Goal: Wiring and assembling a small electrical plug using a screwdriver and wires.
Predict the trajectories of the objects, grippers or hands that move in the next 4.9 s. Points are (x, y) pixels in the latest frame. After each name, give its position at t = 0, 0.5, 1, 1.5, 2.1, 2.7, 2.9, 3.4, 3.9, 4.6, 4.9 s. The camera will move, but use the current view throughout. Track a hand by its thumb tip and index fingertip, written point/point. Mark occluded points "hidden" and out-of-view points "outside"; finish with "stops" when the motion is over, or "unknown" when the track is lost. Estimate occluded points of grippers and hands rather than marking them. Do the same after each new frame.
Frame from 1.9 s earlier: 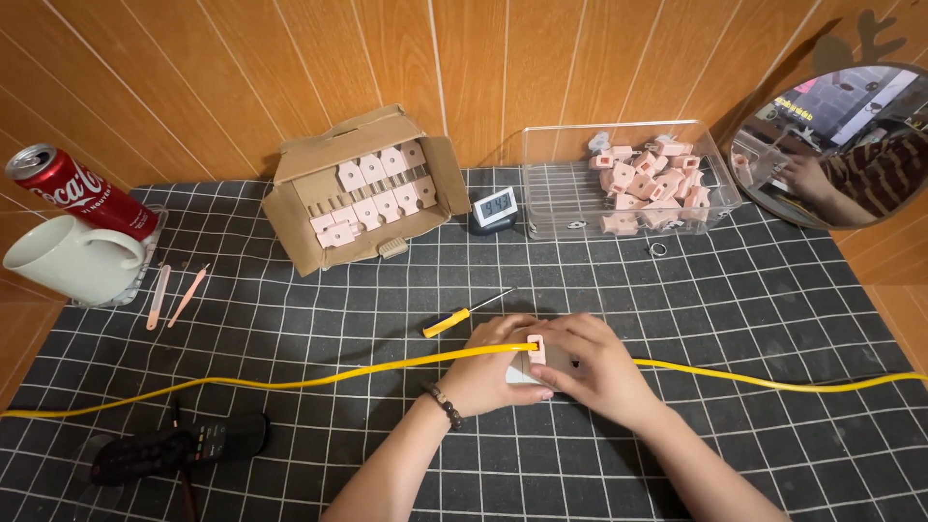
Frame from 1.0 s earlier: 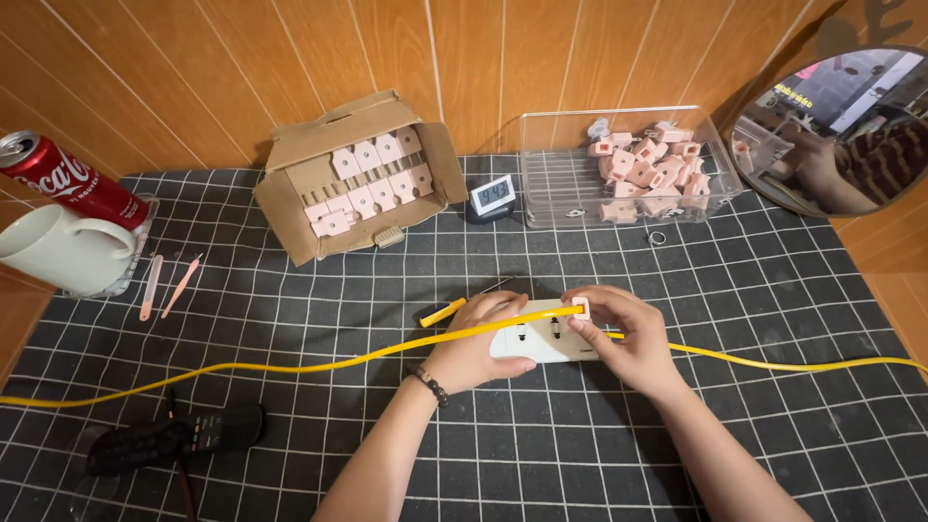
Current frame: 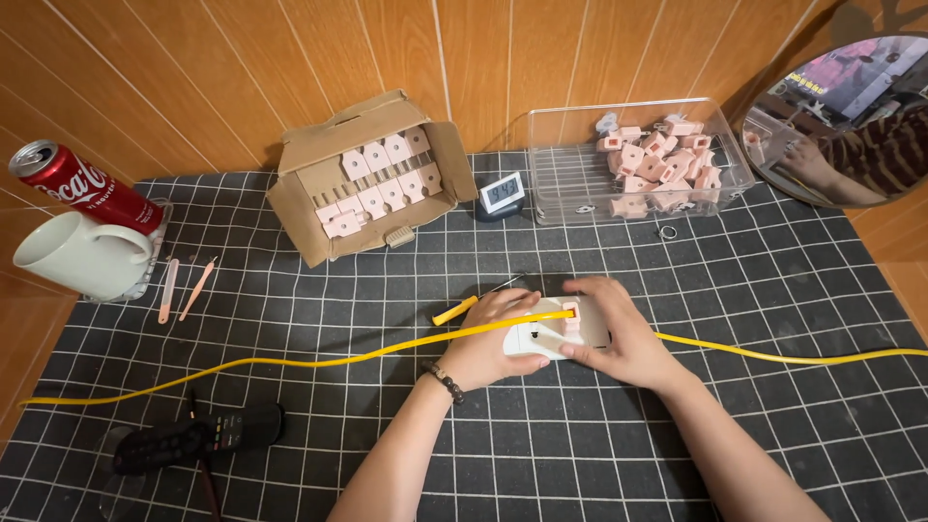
right hand: (562, 350)/(566, 291) (555, 368)/(559, 283) stops

